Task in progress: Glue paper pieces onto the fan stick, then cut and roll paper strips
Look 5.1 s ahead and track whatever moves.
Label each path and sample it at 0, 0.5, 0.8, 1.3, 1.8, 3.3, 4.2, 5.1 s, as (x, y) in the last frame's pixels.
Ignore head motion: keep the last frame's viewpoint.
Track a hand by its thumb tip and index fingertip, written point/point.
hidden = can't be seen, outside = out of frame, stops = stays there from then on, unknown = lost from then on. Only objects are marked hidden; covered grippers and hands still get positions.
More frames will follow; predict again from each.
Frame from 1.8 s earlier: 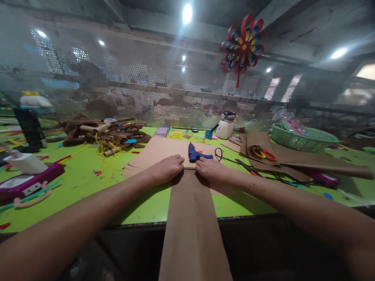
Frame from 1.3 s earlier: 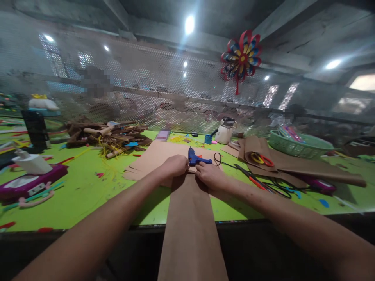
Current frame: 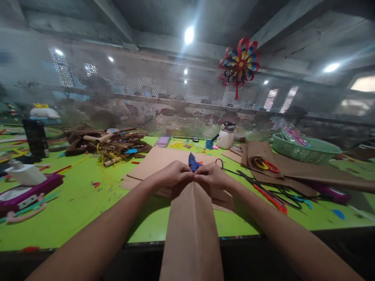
long brown kraft paper strip: (193, 228) (198, 227) (199, 229) (206, 227) (198, 214) (204, 214) (198, 223) (199, 233)
left hand: (194, 175)/(191, 182) (195, 172)/(190, 179) (191, 176)/(186, 182) (194, 175)/(191, 181) (188, 173)/(179, 179) unknown
right hand: (194, 179)/(193, 180) (200, 173)/(203, 176) (200, 174)/(202, 178) (197, 176)/(196, 177) (200, 168)/(202, 175) (198, 169)/(195, 174) (196, 177)/(195, 179) (199, 180)/(198, 182)

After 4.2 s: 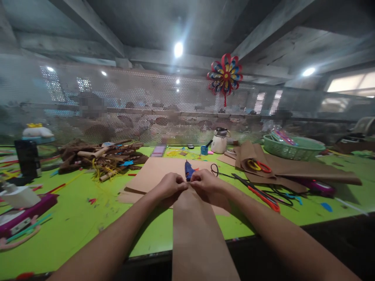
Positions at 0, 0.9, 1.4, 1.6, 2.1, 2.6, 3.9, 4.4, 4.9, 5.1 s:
long brown kraft paper strip: (197, 230) (200, 241) (198, 246) (197, 249) (196, 243) (188, 243) (190, 234) (190, 232) (192, 223) (195, 222)
left hand: (189, 187)/(184, 190) (188, 186)/(190, 186) (188, 185)/(185, 190) (189, 185)/(185, 190) (189, 176)/(184, 185) (186, 183)/(182, 192) (190, 182)/(178, 189) (188, 180)/(176, 188) (188, 180)/(185, 189) (187, 182)/(184, 191)
right hand: (193, 184)/(192, 186) (196, 187)/(195, 189) (201, 186)/(203, 190) (204, 188)/(205, 191) (201, 187)/(201, 188) (194, 186)/(195, 189) (189, 179)/(197, 182) (192, 173)/(198, 180) (191, 178)/(195, 184) (192, 178)/(197, 184)

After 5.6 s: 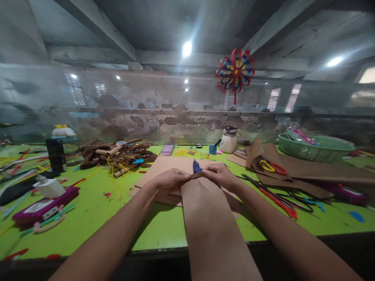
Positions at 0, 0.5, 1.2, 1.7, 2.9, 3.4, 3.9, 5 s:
long brown kraft paper strip: (212, 226) (207, 224) (207, 226) (204, 225) (204, 222) (206, 217) (147, 129) (207, 247)
left hand: (194, 177)/(193, 185) (195, 178)/(190, 185) (198, 178)/(194, 186) (197, 180)/(194, 184) (190, 170)/(185, 174) (198, 174)/(197, 178) unknown
right hand: (203, 172)/(205, 178) (203, 175)/(206, 179) (200, 179)/(202, 183) (201, 178)/(206, 182) (209, 165)/(212, 171) (205, 176)/(197, 169) (207, 171)/(206, 174) (198, 188)/(197, 189)

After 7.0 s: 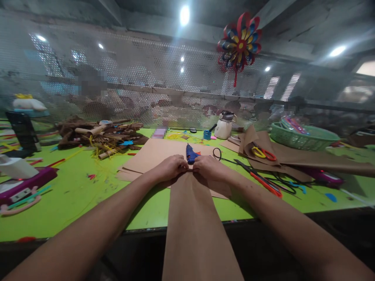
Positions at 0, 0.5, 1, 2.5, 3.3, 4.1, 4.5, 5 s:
long brown kraft paper strip: (196, 223) (195, 224) (192, 226) (186, 230) (183, 229) (185, 233) (178, 234) (178, 230)
left hand: (187, 168)/(189, 171) (184, 167)/(184, 171) (183, 169)/(181, 170) (187, 172)/(185, 174) (189, 173)/(189, 174) (187, 172)/(186, 173) (177, 171)/(176, 175) (176, 170)/(174, 175)
right hand: (195, 170)/(196, 174) (202, 171)/(202, 173) (202, 170)/(201, 172) (199, 174)/(201, 177) (199, 173)/(199, 175) (193, 176)/(193, 176) (197, 180)/(195, 179) (196, 178)/(195, 179)

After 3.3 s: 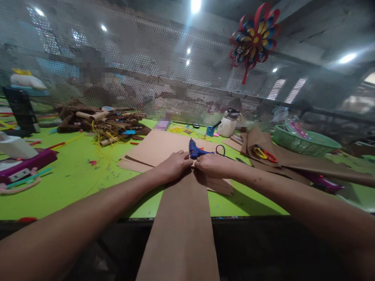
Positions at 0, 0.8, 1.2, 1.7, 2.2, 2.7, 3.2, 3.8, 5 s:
long brown kraft paper strip: (182, 221) (183, 225) (177, 226) (176, 221) (178, 216) (186, 214) (194, 214) (197, 213) (205, 205)
left hand: (191, 167)/(190, 168) (189, 166)/(188, 167) (179, 164)/(177, 169) (178, 164)/(175, 168) (190, 163)/(180, 168) (192, 160)/(184, 166) (193, 161)/(184, 167) (192, 161)/(182, 166) (195, 155)/(189, 163)
right hand: (200, 168)/(201, 170) (195, 171)/(194, 170) (198, 174)/(196, 174) (198, 173)/(196, 174) (196, 166)/(193, 166) (190, 159)/(195, 164) (193, 161)/(197, 165) (195, 160)/(201, 166) (201, 157)/(196, 157)

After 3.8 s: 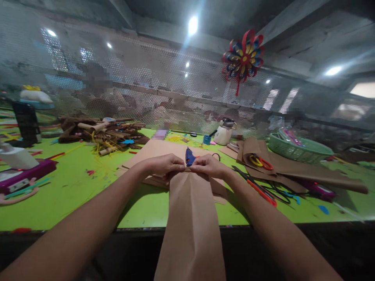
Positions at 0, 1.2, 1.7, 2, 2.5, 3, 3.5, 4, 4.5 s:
long brown kraft paper strip: (192, 222) (200, 213) (229, 207) (212, 214) (186, 225) (183, 228) (182, 227) (178, 228) (183, 229)
left hand: (188, 170)/(178, 175) (190, 164)/(185, 172) (189, 175)/(193, 172) (189, 170)/(192, 173) (185, 158)/(182, 169) (187, 174)/(185, 178) (184, 176)/(187, 174) (185, 173)/(186, 175) (182, 173)/(183, 175)
right hand: (191, 169)/(197, 174) (196, 166)/(192, 166) unknown

